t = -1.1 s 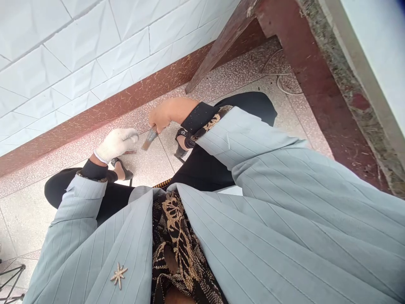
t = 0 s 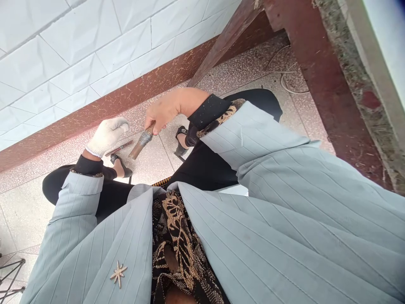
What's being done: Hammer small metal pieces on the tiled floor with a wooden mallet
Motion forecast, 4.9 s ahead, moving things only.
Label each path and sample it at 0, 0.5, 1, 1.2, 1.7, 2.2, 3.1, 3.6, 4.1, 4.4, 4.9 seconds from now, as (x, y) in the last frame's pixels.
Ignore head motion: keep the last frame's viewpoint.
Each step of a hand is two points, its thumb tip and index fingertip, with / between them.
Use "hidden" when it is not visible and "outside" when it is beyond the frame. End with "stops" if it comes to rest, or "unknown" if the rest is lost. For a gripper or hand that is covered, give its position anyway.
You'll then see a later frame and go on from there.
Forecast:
forked wooden stick wound with wire: (150, 131) (143, 61) (148, 52) (147, 56) (152, 118) (147, 62) (150, 112) (154, 59) (153, 130) (148, 58) (154, 111)
small brown wooden peg: (123, 145) (121, 146) (124, 145) (122, 145) (120, 145) hidden hidden hidden (110, 147) (113, 147) (113, 151)
left hand: (126, 128)/(126, 132) (133, 119)/(135, 125) (134, 116)/(137, 122) (133, 117)/(135, 123) (130, 120)/(130, 125) (137, 120)/(138, 126) (131, 117)/(132, 121) (136, 120)/(140, 124) (121, 114)/(126, 116) (131, 116)/(136, 120) (134, 122)/(137, 128)
right hand: (154, 130)/(153, 129) (127, 67)/(143, 72) (130, 56)/(148, 64) (134, 60)/(146, 68) (158, 122)/(157, 123) (141, 72)/(148, 76) (146, 122)/(150, 120) (142, 67)/(150, 74) (157, 136)/(158, 134) (136, 72)/(151, 76) (159, 114)/(160, 115)

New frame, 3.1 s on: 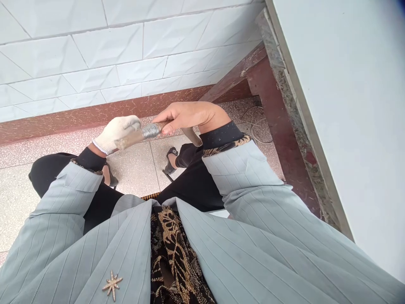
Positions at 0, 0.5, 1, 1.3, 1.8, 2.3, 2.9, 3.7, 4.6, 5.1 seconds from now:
forked wooden stick wound with wire: (159, 127) (170, 85) (156, 144) (170, 84) (158, 127) (155, 118) (158, 133) (167, 90) (175, 75) (160, 124)
small brown wooden peg: hidden hidden (110, 151) (113, 151) (113, 155) (113, 158) (114, 158) hidden (112, 155) (114, 159)
left hand: (138, 127)/(138, 131) (143, 131)/(145, 136) (129, 122)/(133, 125) (139, 127)/(141, 131) (140, 133)/(140, 138) (137, 125)/(137, 130) (143, 139)/(141, 144) (147, 134)/(146, 139) (138, 125)/(139, 130) (142, 138)/(142, 143)
right hand: (154, 136)/(157, 134) (159, 88)/(164, 96) (160, 150)/(159, 148) (157, 92)/(167, 98) (162, 131)/(163, 132) (153, 127)/(155, 127) (160, 137)/(163, 136) (154, 94)/(165, 102) (164, 88)/(167, 93) (163, 129)/(164, 129)

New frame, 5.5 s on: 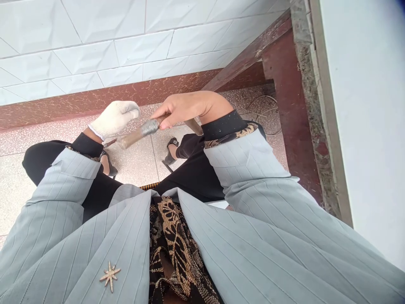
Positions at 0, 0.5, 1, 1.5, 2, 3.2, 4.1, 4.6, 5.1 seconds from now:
forked wooden stick wound with wire: (158, 122) (169, 83) (160, 119) (164, 89) (160, 109) (159, 99) (167, 77) (161, 97) (159, 95)
small brown wooden peg: (110, 143) (111, 142) (111, 141) (114, 148) (113, 148) (113, 144) (116, 143) (128, 145) (129, 143)
left hand: (135, 115)/(136, 120) (148, 125)/(147, 131) (136, 111)/(137, 116) (147, 124)/(146, 130) (136, 113)/(137, 117) (140, 116)/(143, 124) (138, 108)/(139, 116) (144, 124)/(142, 130) unknown
right hand: (158, 131)/(155, 130) (156, 90)/(164, 94) (160, 126)/(156, 126) (160, 97)/(164, 98) (158, 120)/(154, 118) (155, 107)/(157, 108) (160, 84)/(165, 89) (158, 106)/(163, 105) (153, 110)/(155, 108)

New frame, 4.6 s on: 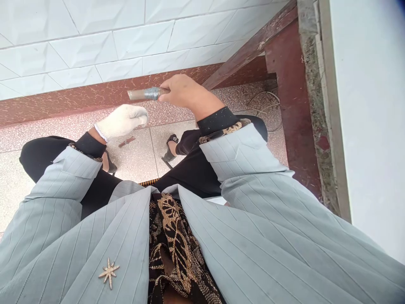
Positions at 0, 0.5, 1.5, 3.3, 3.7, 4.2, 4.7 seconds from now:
forked wooden stick wound with wire: (161, 92) (159, 89) (169, 70) (147, 109) (142, 107) (150, 131) (159, 68)
small brown wooden peg: (127, 142) (128, 139) (129, 135) (128, 141) (125, 128) (135, 129) (138, 136)
right hand: (157, 101)/(163, 101) (153, 105)/(154, 104) (159, 76)/(162, 84) (143, 115)/(145, 118) (134, 114)/(142, 118) (154, 133)/(153, 131) (154, 76)/(155, 77)

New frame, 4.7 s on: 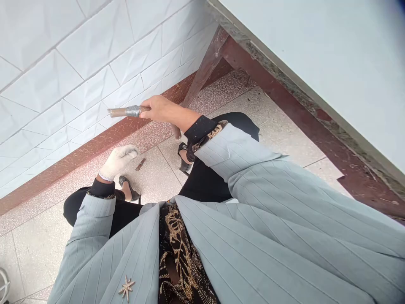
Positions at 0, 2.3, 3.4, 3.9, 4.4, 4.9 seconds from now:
forked wooden stick wound with wire: (141, 111) (136, 123) (140, 106) (155, 151) (132, 128) (151, 144)
small brown wooden peg: (141, 164) (132, 163) (134, 160) (143, 164) stops
left hand: (136, 155)/(137, 158) (128, 145)/(130, 148) (134, 148)/(136, 151) (134, 151)/(135, 154) (130, 144)/(132, 148) (133, 150)/(134, 153)
right hand: (139, 117)/(141, 117) (134, 130)/(136, 134) (138, 112)/(139, 119) (160, 153)/(162, 151) (130, 134)/(135, 138) (155, 147)/(158, 144)

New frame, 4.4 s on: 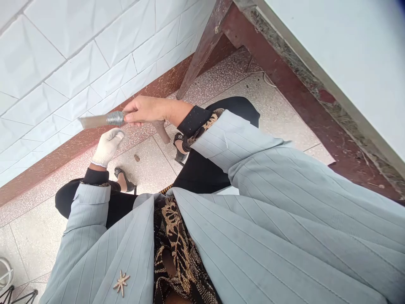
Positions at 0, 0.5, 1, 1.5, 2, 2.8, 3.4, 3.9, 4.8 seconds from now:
forked wooden stick wound with wire: (124, 117) (146, 134) (130, 102) (144, 134) (130, 100) (136, 139) (148, 127) (131, 115) (143, 112)
small brown wooden peg: (137, 158) (137, 157) (136, 159) (138, 157) (139, 157) (138, 155) (135, 148) (130, 150) (134, 155)
left hand: (123, 135)/(125, 138) (126, 141)/(128, 144) (133, 139)/(134, 145) (133, 144)/(132, 149) (132, 141)/(133, 145) (128, 140)/(129, 144) (130, 141)/(131, 146) (126, 137)/(128, 140) (136, 144)/(135, 149)
right hand: (122, 123)/(128, 128) (150, 137)/(153, 134) (127, 107)/(133, 111) (148, 137)/(151, 133) (131, 107)/(134, 112) (141, 142)/(145, 142) (153, 131)/(154, 126) (131, 125)/(136, 125) (146, 119)/(148, 113)

